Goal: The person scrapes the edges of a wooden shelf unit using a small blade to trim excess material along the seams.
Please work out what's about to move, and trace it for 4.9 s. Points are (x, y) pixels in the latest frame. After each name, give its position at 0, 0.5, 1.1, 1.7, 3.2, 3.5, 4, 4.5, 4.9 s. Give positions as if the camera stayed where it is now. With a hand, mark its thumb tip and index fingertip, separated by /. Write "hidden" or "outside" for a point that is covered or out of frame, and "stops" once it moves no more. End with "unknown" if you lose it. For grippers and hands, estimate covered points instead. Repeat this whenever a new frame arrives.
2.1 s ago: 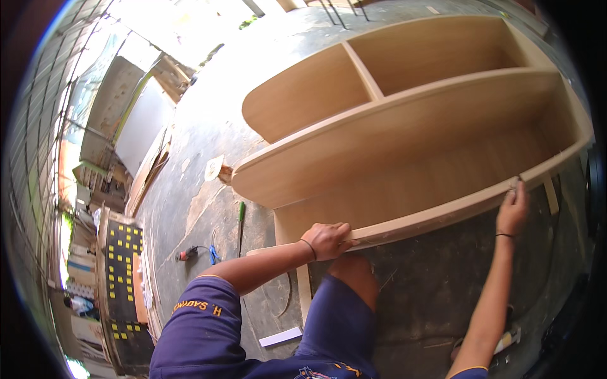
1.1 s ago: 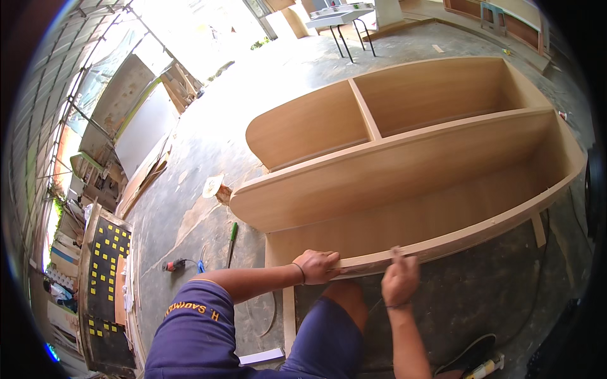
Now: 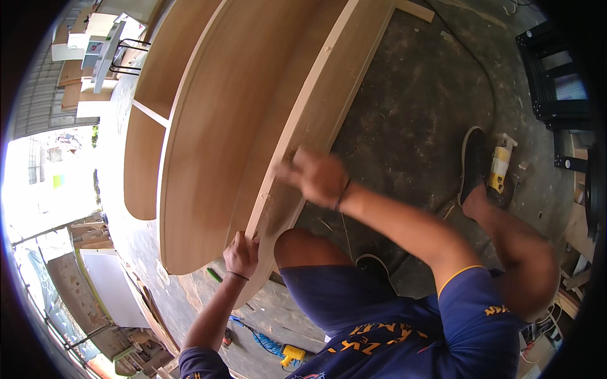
small metal scraper blade: (284, 168) (305, 123) (295, 114) (276, 166) (282, 137) (287, 119) (286, 145) (300, 145) (274, 202)
left hand: (256, 238)/(246, 238) (257, 238)/(247, 238) (256, 240)/(246, 234) (258, 238)/(247, 238) (264, 236)/(254, 237) (263, 236)/(255, 232) (238, 230)/(246, 230) stops
right hand: (300, 154)/(281, 148) (319, 129)/(295, 119) (315, 103)/(300, 91) (297, 157)/(276, 146) (291, 141)/(280, 136) (303, 133)/(285, 121) (298, 151)/(283, 141) (304, 149)/(298, 140) (288, 194)/(272, 186)

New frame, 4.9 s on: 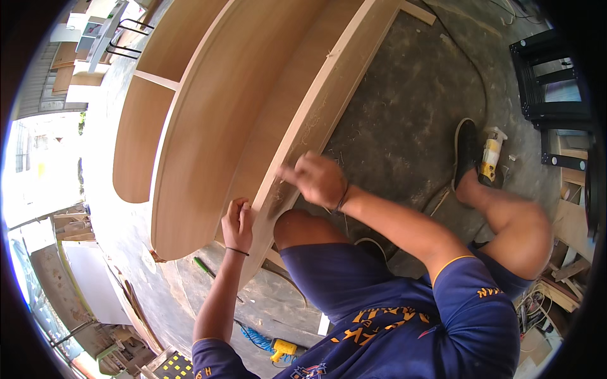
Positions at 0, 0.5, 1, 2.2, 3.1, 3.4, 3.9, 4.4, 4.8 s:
small metal scraper blade: (285, 171) (293, 134) (284, 146) (286, 78) (305, 47) (351, 48) (295, 128) (277, 261) (345, 223)
left hand: (243, 205)/(247, 203) (246, 204)/(249, 200) (230, 198)/(233, 191) (282, 187)/(261, 195) (241, 269)/(229, 266) (244, 273)/(233, 270) (245, 271)/(237, 263) (244, 269)/(238, 256) (238, 271)/(233, 265)
right hand: (300, 164)/(285, 154) (307, 142)/(290, 135) (298, 157)/(281, 142) (293, 80)/(282, 75) (303, 60)/(297, 53) (356, 51)/(344, 38) (305, 138)/(292, 127) (288, 279)/(282, 265) (340, 241)/(347, 234)

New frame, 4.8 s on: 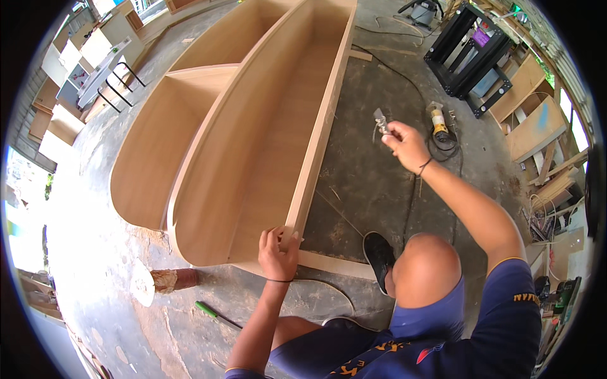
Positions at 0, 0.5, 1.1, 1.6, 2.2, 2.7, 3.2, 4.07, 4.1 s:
small metal scraper blade: (380, 120) (338, 96) (294, 200) (293, 189) (289, 221) (296, 187) (342, 162) (298, 169) (299, 191)
left hand: (289, 235)/(282, 230) (267, 249)/(267, 252) (256, 252)/(260, 251) (253, 240)/(257, 241) (257, 241)/(259, 239) (267, 226)/(272, 233) (304, 154)/(298, 168) (280, 255)/(267, 247) (278, 262)/(266, 255)
right hand: (383, 138)/(383, 134) (344, 108)/(342, 101) (309, 192)/(297, 182) (306, 192)/(292, 184) (310, 207)/(295, 203) (316, 180)/(300, 171) (347, 175)/(342, 162) (313, 172)/(300, 162) (314, 189)/(300, 181)

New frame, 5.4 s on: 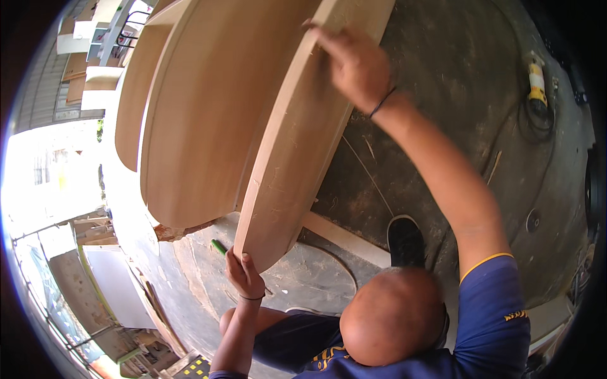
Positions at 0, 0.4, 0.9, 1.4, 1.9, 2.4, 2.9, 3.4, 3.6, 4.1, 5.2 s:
small metal scraper blade: (310, 26) (307, 23) (315, 10) (323, 5) (322, 2) (320, 19) (329, 11) outside (277, 164) (305, 69) (353, 40)
left hand: (242, 253)/(239, 244) (237, 257)/(237, 249) (235, 257)/(237, 250) (233, 259)/(238, 250) (232, 257)/(239, 246) (235, 256)/(240, 245) (245, 251)/(242, 244) (247, 251)/(245, 243) (245, 254)/(246, 246) (254, 245)/(250, 238) (254, 246)/(257, 234)
right hand: (329, 59)/(300, 36) (326, 62)/(298, 39) (328, 51)/(306, 28) (332, 49)/(306, 26) (337, 42)/(306, 19) (329, 59)/(305, 36) (333, 44)/(317, 26) (355, 16)/outside (304, 148)/(293, 139) (316, 87)/(294, 66) (342, 77)/(336, 62)

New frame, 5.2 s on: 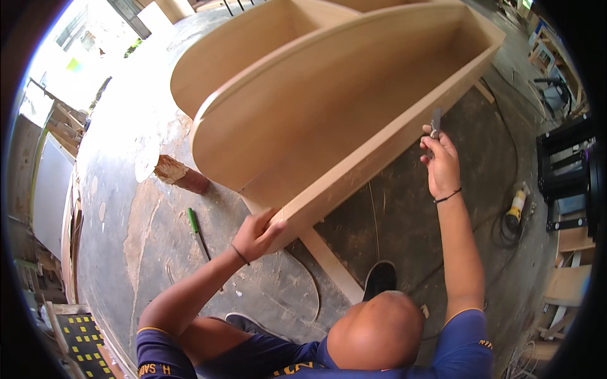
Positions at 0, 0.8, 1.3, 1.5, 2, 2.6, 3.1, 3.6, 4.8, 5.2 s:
small metal scraper blade: (436, 122) (394, 119) (395, 120) (275, 213) (276, 227) (370, 133) (392, 128) (389, 128) (353, 152) (338, 175)
right hand: (419, 138)/(418, 128) (395, 134)/(393, 119) (393, 139)/(389, 123) (317, 203)/(302, 190) (309, 220)/(289, 208) (380, 156)/(366, 136) (384, 150)/(374, 131) (381, 152)/(372, 131) (356, 174)/(349, 151) (353, 182)/(339, 162)

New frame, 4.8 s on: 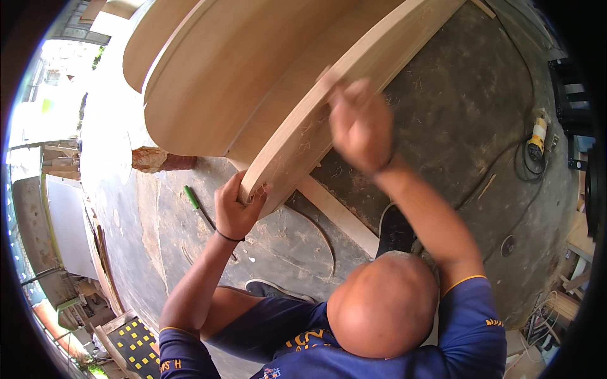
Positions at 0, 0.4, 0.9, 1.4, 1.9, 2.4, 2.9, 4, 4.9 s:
small metal scraper blade: (328, 79) (316, 113) (322, 63) (348, 48) (390, 34) (379, 44) (330, 74) (351, 49) (345, 213)
left hand: (264, 189)/(256, 175) (262, 188)/(255, 176) (263, 188)/(257, 176) (231, 154)/(266, 164) (238, 157)/(266, 164) (238, 159)/(262, 161) (232, 161)/(256, 162) (259, 224)/(260, 202) (270, 181)/(261, 153)
right hand: (341, 106)/(321, 79) (339, 117)/(312, 96) (353, 81)/(324, 59) (359, 81)/(337, 58) (377, 64)/(372, 43) (371, 75)/(361, 43) (335, 109)/(317, 80) (372, 74)/(342, 44) (361, 235)/(346, 215)

